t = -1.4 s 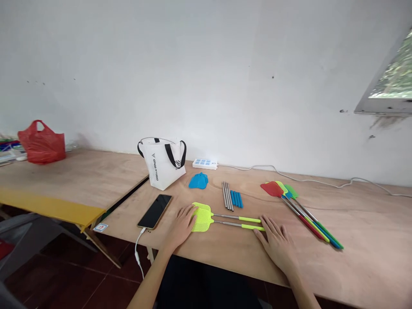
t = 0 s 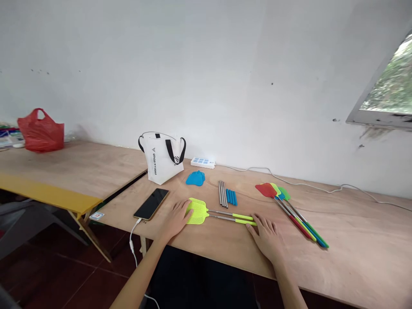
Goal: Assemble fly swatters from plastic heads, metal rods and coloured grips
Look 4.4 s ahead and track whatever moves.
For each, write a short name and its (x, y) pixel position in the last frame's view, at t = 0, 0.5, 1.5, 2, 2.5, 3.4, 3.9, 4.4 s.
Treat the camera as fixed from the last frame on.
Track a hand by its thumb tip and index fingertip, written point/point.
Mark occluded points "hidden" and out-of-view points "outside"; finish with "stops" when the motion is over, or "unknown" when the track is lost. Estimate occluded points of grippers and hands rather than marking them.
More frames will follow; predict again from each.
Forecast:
pair of yellow fly swatters: (218, 215) (218, 215) (218, 215) (218, 215) (216, 215) (225, 228) (274, 203) (270, 203)
right hand: (250, 225)/(251, 216) (250, 225)/(250, 216) (250, 225)/(251, 216) (249, 225)/(250, 216) (246, 227)/(242, 218) (247, 238)/(241, 233) (277, 209)/(276, 205) (276, 211)/(272, 204)

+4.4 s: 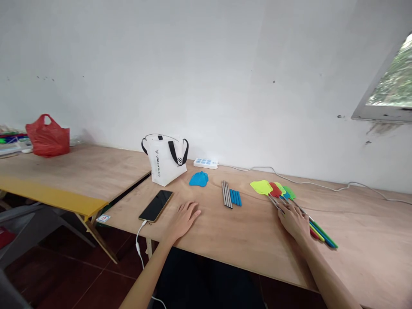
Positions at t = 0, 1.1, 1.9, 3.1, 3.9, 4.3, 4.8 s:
pair of yellow fly swatters: (276, 203) (288, 202) stops
blue swatter head: (199, 179) (199, 179) (199, 179) (200, 178) (201, 176) (197, 201) (185, 206)
blue swatter head: hidden hidden hidden hidden hidden (196, 205) (187, 210)
blue grip: (237, 197) (237, 197) (237, 197) (237, 197) (239, 197) (239, 197) (250, 216)
blue grip: (239, 198) (239, 198) (239, 198) (241, 197) (242, 198) (243, 198) (254, 217)
left hand: (199, 211)/(199, 206) (199, 212)/(199, 207) (202, 199)/(199, 193) (202, 186)/(192, 176) (203, 184)/(198, 169) (198, 210)/(198, 190) (207, 205)/(213, 192)
right hand: (282, 211)/(277, 203) (293, 211)/(292, 205) (294, 211)/(292, 202) (240, 204)/(236, 198) (240, 205)/(237, 200) (246, 206)/(238, 199) (255, 225)/(247, 220)

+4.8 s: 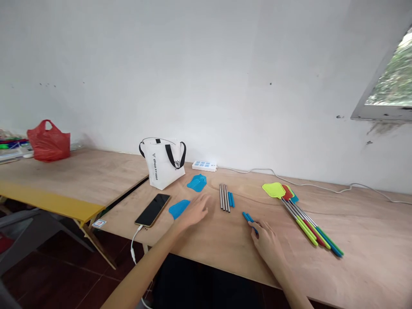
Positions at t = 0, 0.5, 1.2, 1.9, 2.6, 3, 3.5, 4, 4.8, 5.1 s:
metal rod: (221, 197) (222, 204) (228, 241) (214, 227) (212, 227) (214, 230) (209, 233) stops
metal rod: (223, 197) (224, 202) (224, 236) (214, 224) (210, 221) (211, 227) stops
blue grip: (248, 221) (248, 222) (249, 221) (247, 223) (246, 230) (245, 232) (239, 237) stops
blue grip: (252, 221) (252, 223) (253, 223) (251, 223) (251, 224) (249, 224) (243, 229) stops
left hand: (205, 210)/(211, 196) (221, 226)/(226, 214) (226, 240)/(232, 238) (215, 226)/(218, 225) (216, 227)/(216, 228) (218, 229)/(218, 230) (222, 234)/(221, 234) stops
right hand: (254, 230)/(246, 225) (255, 231)/(246, 223) (255, 231)/(247, 224) (257, 232)/(249, 222) (250, 232)/(248, 231) (250, 233)/(246, 232) (243, 237)/(240, 237) (240, 236)/(235, 238) (239, 235)/(236, 235) (241, 234)/(237, 233)

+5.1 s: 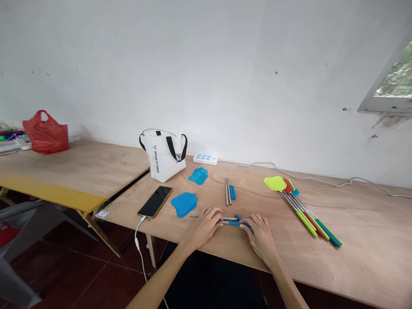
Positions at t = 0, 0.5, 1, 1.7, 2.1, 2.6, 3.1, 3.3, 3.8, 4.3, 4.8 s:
metal rod: (210, 221) (207, 218) (203, 214) (203, 215) (204, 221) (203, 221) (204, 220) stops
blue grip: (239, 224) (234, 220) stops
blue grip: (243, 221) (243, 222) (245, 224) (240, 223) (236, 227) (236, 227) (248, 216) (247, 216) (240, 223) (238, 223) (236, 220)
left hand: (222, 224)/(223, 224) (217, 219)/(217, 221) (211, 217)/(212, 217) (213, 219)/(212, 218) (215, 221)/(213, 219) (215, 219)/(213, 220) (218, 217)/(217, 219) (218, 218)/(217, 219) (223, 221)/(223, 221) (223, 225)/(223, 223) (218, 217)/(221, 217)
right hand: (242, 224)/(238, 223) (244, 222)/(241, 220) (245, 224)/(242, 221) (242, 224)/(239, 224) (241, 228)/(236, 227) (242, 226)/(235, 224) (252, 219)/(248, 218) (251, 219)/(247, 217) (244, 223)/(239, 224) (240, 225)/(237, 222) (242, 225)/(237, 221)

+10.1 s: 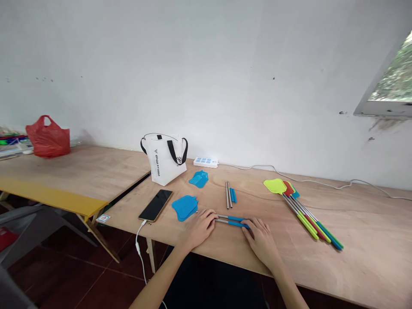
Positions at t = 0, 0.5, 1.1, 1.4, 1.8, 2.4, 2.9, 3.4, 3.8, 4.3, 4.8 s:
blue swatter head: (185, 206) (185, 206) (186, 205) (189, 202) (196, 201) (199, 201) (193, 198) (195, 201) (195, 201) (197, 204) (203, 207)
metal rod: (212, 215) (212, 215) (213, 215) (213, 215) (214, 214) (216, 215) (221, 209) (230, 211) (232, 212) (242, 215) (241, 218)
blue grip: (239, 220) (239, 219) (239, 220) (239, 220) (239, 218) (237, 222) (240, 223) (251, 226) (261, 229) (277, 234) (276, 236)
left hand: (214, 221)/(220, 220) (213, 219)/(218, 217) (188, 210)/(181, 195) (185, 207)/(189, 190) (197, 200)/(196, 194) (201, 197)/(199, 193) (193, 193)/(191, 188) (196, 194)/(193, 189) (196, 195)/(195, 190) (197, 196)/(195, 189) (203, 200)/(202, 194)
right hand: (244, 227)/(241, 225) (244, 227)/(240, 224) (245, 227)/(242, 226) (247, 227)/(243, 226) (243, 228)/(240, 224) (231, 228)/(227, 223) (235, 221)/(231, 220) (237, 221)/(231, 213) (240, 222)/(233, 217) (249, 221)/(246, 221) (249, 224)/(245, 226)

